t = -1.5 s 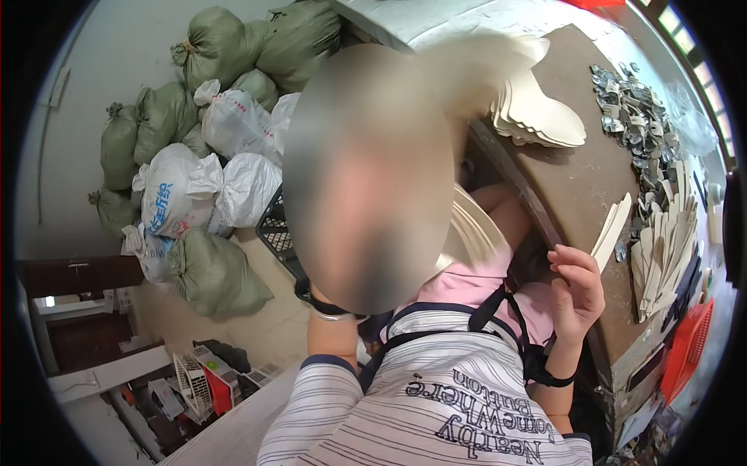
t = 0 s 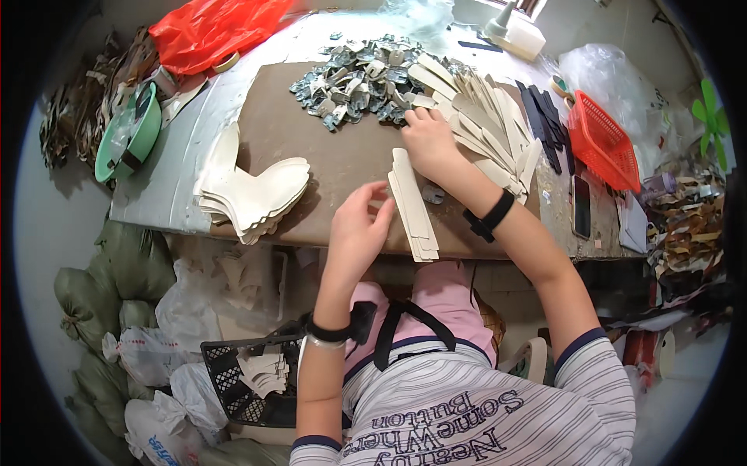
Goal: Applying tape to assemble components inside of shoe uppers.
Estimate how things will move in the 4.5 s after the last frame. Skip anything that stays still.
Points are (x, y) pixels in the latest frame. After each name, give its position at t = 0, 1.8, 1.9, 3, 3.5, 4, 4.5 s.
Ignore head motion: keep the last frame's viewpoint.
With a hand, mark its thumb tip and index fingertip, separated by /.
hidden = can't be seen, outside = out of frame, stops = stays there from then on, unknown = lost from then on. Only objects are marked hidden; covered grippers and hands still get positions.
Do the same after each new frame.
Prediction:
cream leather strap: hidden (425, 268) (426, 268) (404, 273) (435, 285) (444, 274) (444, 267)
cream-covered metal buckle: hidden (435, 275) (434, 278) (424, 291) (424, 311) (418, 315) (415, 309)
left hand: (393, 202)/(387, 187) (409, 275)/(411, 260) (411, 277)/(413, 262) (404, 295)/(407, 283) (420, 318)/(409, 286) (422, 321)/(419, 302) (428, 318)/(412, 299)
right hand: (418, 141)/(414, 140) (441, 276)/(440, 262) (441, 277)/(439, 264) (423, 295)/(424, 285) (432, 314)/(441, 305) (424, 314)/(434, 301) (423, 308)/(438, 292)

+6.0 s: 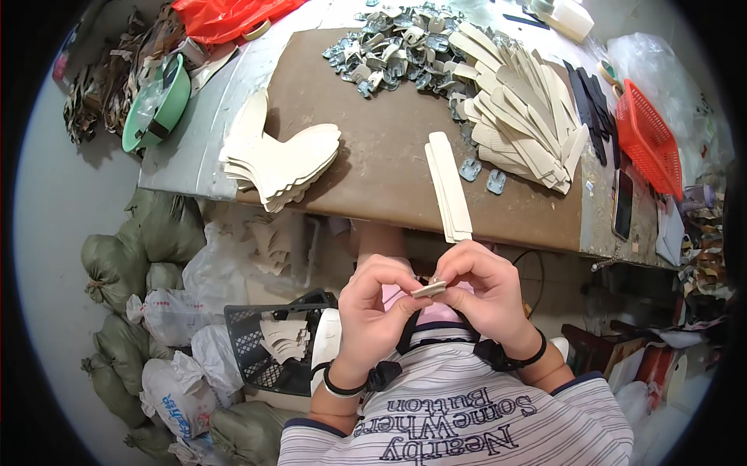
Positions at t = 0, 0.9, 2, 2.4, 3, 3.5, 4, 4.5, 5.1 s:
masking tape roll: (257, 30) (257, 30) (265, 30) outside (465, 264) (506, 261) (495, 248) (502, 239) (529, 273)
cream leather strap: (430, 289) (454, 273) (439, 213) (432, 208) (427, 194) stops
cream-covered metal buckle: (428, 292) hidden hidden (422, 186) (417, 169) stops
left hand: (429, 299)/(413, 283) (441, 291)/(447, 276) (270, 50)/(257, 35) (286, 27)/(288, 22) (408, 263)/(409, 229) (464, 293)/(454, 277) (458, 286)/(447, 273) (439, 272)/(426, 267) (435, 276)/(414, 274)
right hand: (436, 292)/(441, 281) (447, 287)/(451, 276) (436, 203)/(438, 199) (428, 191)/(430, 183) (471, 306)/(474, 284) (465, 301)/(480, 287) (459, 287)/(471, 278) (459, 283)/(468, 275) (448, 311)/(459, 291)

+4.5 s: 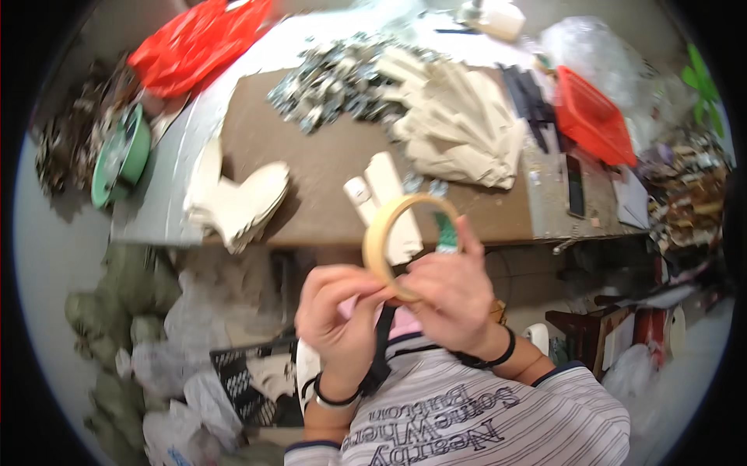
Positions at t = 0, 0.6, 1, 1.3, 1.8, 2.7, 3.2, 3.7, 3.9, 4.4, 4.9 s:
masking tape roll: (411, 245) (432, 268) (418, 256) (416, 270) (440, 287) (480, 268) (602, 198) (595, 203) stops
piece of masking tape: hidden hidden (389, 293) (396, 309) (383, 309) (434, 317) (402, 245) (406, 252) (409, 233) (402, 300) (367, 298)
left hand: (379, 286)/(364, 283) (375, 290)/(357, 292) (373, 293)/(365, 300) (372, 307)/(377, 313) (366, 309)/(355, 321) (427, 343)/(395, 344) (379, 288)/(374, 286) (411, 310)/(409, 302) (358, 340)/(360, 320) (319, 288)/(379, 271) (337, 293)/(358, 279)
right hand: (400, 293)/(405, 283) (395, 319)/(402, 299) (416, 291)/(411, 271) (426, 297)/(408, 285) (440, 300)/(420, 292) (453, 289)/(443, 279) (603, 195)/(606, 192) (413, 233)/(394, 241) (415, 225)/(397, 232) (401, 302)/(388, 289) (402, 301)/(385, 299)

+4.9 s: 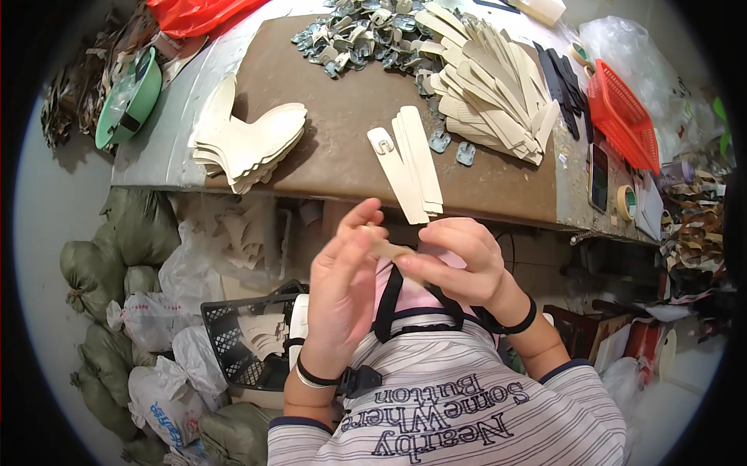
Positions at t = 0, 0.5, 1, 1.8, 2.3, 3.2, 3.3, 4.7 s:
piece of masking tape: (391, 249) (414, 251) (410, 248) (415, 280) (414, 271) (189, 130) (190, 128) hidden
cream leather strap: (398, 176) (398, 176) (398, 176) (398, 176) (398, 176) (383, 156) (382, 159) (466, 257)
cream-covered metal buckle: (383, 143) (383, 143) (383, 143) (383, 143) (383, 143) (375, 149) (374, 155) (484, 248)
cream V-shaped shoe upper: (243, 139) (243, 139) (243, 139) (243, 139) (243, 139) (247, 147) (248, 147) (467, 218)
left hand: (359, 237)/(384, 225) (425, 286)/(421, 277) (394, 269)/(402, 254) (415, 289)/(417, 280) (389, 272)/(420, 267) (228, 152)/(193, 134) (227, 151)/(193, 132) (438, 269)/(441, 256)
right hand: (425, 261)/(410, 254) (434, 223)/(402, 268) (419, 259)/(410, 247) (424, 253)/(402, 266) (415, 280)/(410, 262) (387, 163)/(397, 153) (390, 168)/(396, 159) (487, 257)/(483, 240)

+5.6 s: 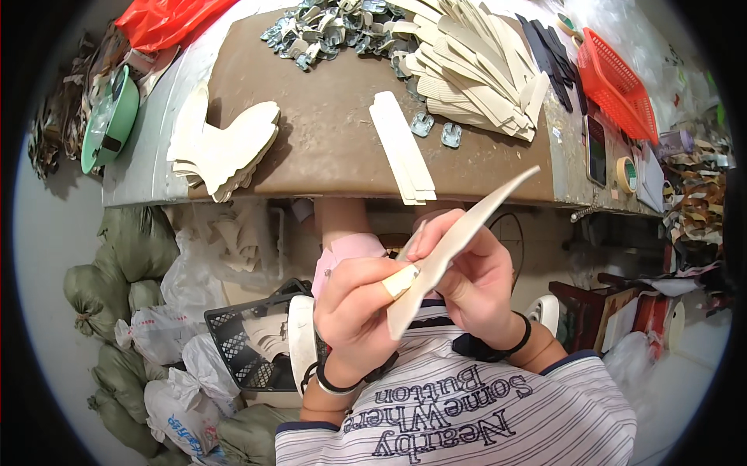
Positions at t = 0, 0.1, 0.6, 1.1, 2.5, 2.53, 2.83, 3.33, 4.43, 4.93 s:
piece of masking tape: (399, 281) (392, 266) (375, 266) (366, 267) (382, 306) (384, 305) (378, 304) (408, 327) (365, 293) (286, 127)
cream leather strap: (410, 245) (429, 239) (518, 211) (507, 203) hidden hidden hidden hidden hidden (353, 175)
cream V-shaped shoe upper: (444, 254) (425, 279) (385, 295) (380, 298) (419, 302) (420, 302) (415, 300) (425, 323) (403, 306) (334, 167)
left hand: (423, 287)/(405, 276) (418, 289)/(398, 265) (398, 293)/(385, 259) (390, 294)/(381, 262) (412, 315)/(389, 297) (413, 315)/(390, 297) (406, 304)/(381, 287) (417, 334)/(409, 310) (399, 304)/(377, 292) (331, 152)/(295, 132)
right hand: (437, 276)/(432, 247) (421, 290)/(429, 265) (409, 291)/(428, 274) (406, 290)/(416, 275) (430, 309)/(431, 283) (430, 308)/(430, 284) (431, 310)/(423, 292) (436, 326)/(430, 318) (408, 317)/(401, 293) (458, 150)/(452, 133)

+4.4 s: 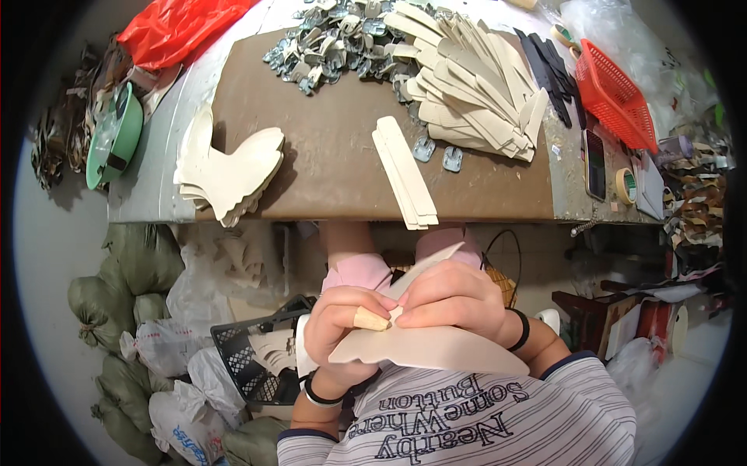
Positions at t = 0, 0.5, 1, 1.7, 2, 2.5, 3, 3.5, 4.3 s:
piece of masking tape: (371, 319) (290, 152) (376, 103) (392, 104) (403, 141) (430, 243) (432, 250) (421, 270) (411, 346)
cream V-shaped shoe upper: (406, 332) (339, 194) (345, 195) stops
cream-covered metal buckle: (452, 158) (454, 163) (465, 180) (487, 207) (483, 235) (463, 267) (458, 261) (445, 266) hidden
cream leather strap: hidden hidden hidden (408, 172) (452, 242) (445, 257) (449, 247) (445, 272) (436, 297)
left hand: (403, 328)/(382, 318) (335, 177)/(299, 156) (392, 137)/(380, 110) (392, 131)/(385, 114) (440, 218)/(439, 206) (434, 261)/(435, 245) (434, 267)/(432, 247) (432, 286)/(425, 266) (418, 338)/(417, 333)
right hand: (411, 343)/(405, 322) (460, 172)/(453, 156) (476, 173)/(461, 161) (490, 211)/(483, 196) (486, 237)/(485, 219) (466, 269)/(466, 257) (460, 260)/(460, 247) (441, 278)/(450, 268) (446, 328)/(447, 335)

